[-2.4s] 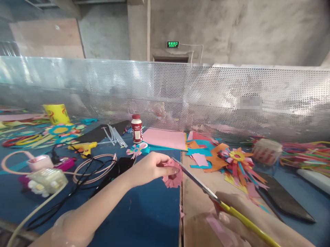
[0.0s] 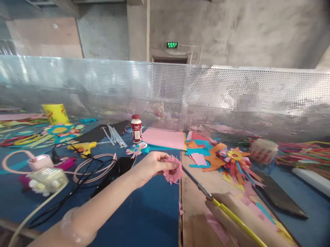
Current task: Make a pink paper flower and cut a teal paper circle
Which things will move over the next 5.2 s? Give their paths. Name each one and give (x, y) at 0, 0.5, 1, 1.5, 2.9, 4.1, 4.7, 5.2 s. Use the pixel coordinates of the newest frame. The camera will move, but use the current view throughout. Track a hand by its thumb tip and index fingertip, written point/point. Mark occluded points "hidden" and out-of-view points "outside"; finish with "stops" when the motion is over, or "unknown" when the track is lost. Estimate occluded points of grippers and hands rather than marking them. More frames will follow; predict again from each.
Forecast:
scissors with yellow and red handles: (211, 198) (214, 182) (217, 184) (216, 192) (213, 194) (211, 195) (217, 184) (212, 187)
left hand: (178, 165)/(173, 169) (179, 166)/(173, 165) (178, 165)/(175, 165) (178, 168)/(175, 168) (183, 168)/(180, 174) (179, 170)/(180, 174) (177, 167)/(171, 170) (174, 165)/(173, 162)
right hand: (208, 201)/(220, 218) (209, 200)/(205, 193) (210, 189)/(219, 201) (210, 197)/(222, 209) (206, 197)/(218, 209) (206, 200)/(220, 215) (209, 185)/(217, 201) (212, 199)/(212, 191)

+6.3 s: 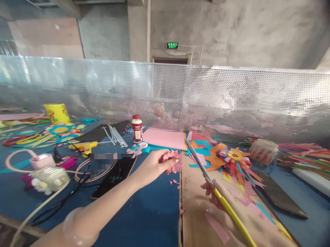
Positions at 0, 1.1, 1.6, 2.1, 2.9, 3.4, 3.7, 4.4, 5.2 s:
pink paper flower ring: (173, 162) (176, 168) (177, 169) (176, 170) (175, 171) (174, 173) (174, 172) (174, 163) (175, 170)
scissors with yellow and red handles: (213, 188) (212, 193) (212, 193) (212, 195) (214, 198) (215, 200) (214, 199) (231, 183) (219, 187)
left hand: (179, 159)/(175, 165) (182, 166)/(178, 171) (182, 166)/(182, 171) (182, 162)/(179, 174) (182, 165)/(181, 177) (182, 168)/(180, 177) (181, 167)/(179, 177) (177, 165)/(177, 164) (178, 168)/(181, 168)
right hand: (209, 205)/(206, 193) (208, 198)/(217, 210) (210, 198)/(219, 212) (208, 198)/(221, 213) (207, 205)/(221, 223) (212, 206)/(224, 224) (213, 210)/(225, 226) (216, 181)/(226, 199) (213, 190)/(218, 188)

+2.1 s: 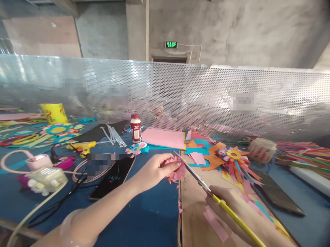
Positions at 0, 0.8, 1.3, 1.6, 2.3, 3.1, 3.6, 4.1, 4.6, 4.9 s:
pink paper flower ring: (175, 169) (174, 171) (173, 173) (173, 171) (173, 162) (174, 170) (171, 167) (176, 174) stops
scissors with yellow and red handles: (211, 194) (213, 197) (214, 199) (213, 198) (230, 182) (217, 186) (215, 185) (217, 190) (213, 191) (213, 193)
left hand: (181, 162)/(178, 173) (180, 165)/(180, 176) (180, 167)/(178, 177) (180, 167)/(178, 176) (176, 164)/(176, 164) (177, 168)/(180, 168) (177, 173)/(181, 172) (182, 173)/(180, 178) stops
right hand: (207, 198)/(220, 212) (206, 204)/(220, 222) (211, 205)/(223, 223) (212, 209)/(224, 225) (215, 180)/(225, 198) (212, 189)/(217, 187) (222, 194)/(220, 183) (212, 193)/(221, 198) (207, 197)/(223, 208) (208, 199)/(224, 210)

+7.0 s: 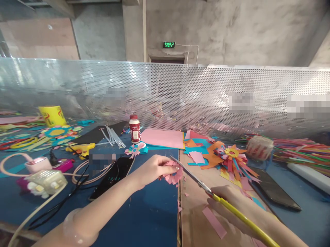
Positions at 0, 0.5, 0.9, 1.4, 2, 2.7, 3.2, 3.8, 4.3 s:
pink paper flower ring: (173, 173) (173, 170) (173, 161) (167, 148) (172, 147) (170, 165) (154, 148) (160, 154) (163, 157)
scissors with yellow and red handles: (211, 193) (211, 190) (219, 176) (205, 172) (201, 169) (203, 170) stops
small pink paper clippings: (172, 181) (172, 181) (172, 181) (172, 181) (172, 181) (172, 181) (188, 191) (205, 201) (208, 203)
left hand: (178, 169)/(176, 178) (178, 164)/(176, 173) (172, 154)/(175, 163) (164, 145)/(170, 147) (165, 147)/(173, 142) (175, 159)/(177, 157) (157, 142)/(157, 145) (162, 149)/(163, 151) (167, 151)/(166, 155)
right hand: (210, 200)/(222, 213) (207, 196)/(222, 210) (212, 177)/(223, 192) (211, 179)/(217, 180) (206, 173)/(212, 176) (171, 173)/(172, 180) (151, 181)/(151, 169) (204, 221)/(183, 200) (220, 232)/(202, 211)

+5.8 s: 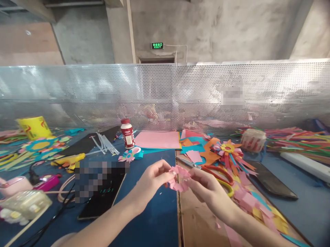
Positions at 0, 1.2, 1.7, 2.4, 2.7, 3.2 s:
pink paper flower ring: (179, 179) (179, 176) (176, 185) (165, 182) (164, 182) (161, 180)
cut orange paper sheet: (209, 153) (209, 153) (209, 153) (209, 148) (209, 144) (207, 133)
left hand: (175, 172)/(172, 177) (176, 175)/(174, 185) (176, 172)/(173, 182) (167, 173)/(165, 180) (166, 173)/(162, 181) (163, 172)/(159, 178)
right hand: (185, 177)/(188, 187) (179, 182)/(177, 187) (182, 190)/(185, 201) (214, 159)/(207, 159) (213, 149)/(212, 154) (216, 136)/(218, 142)

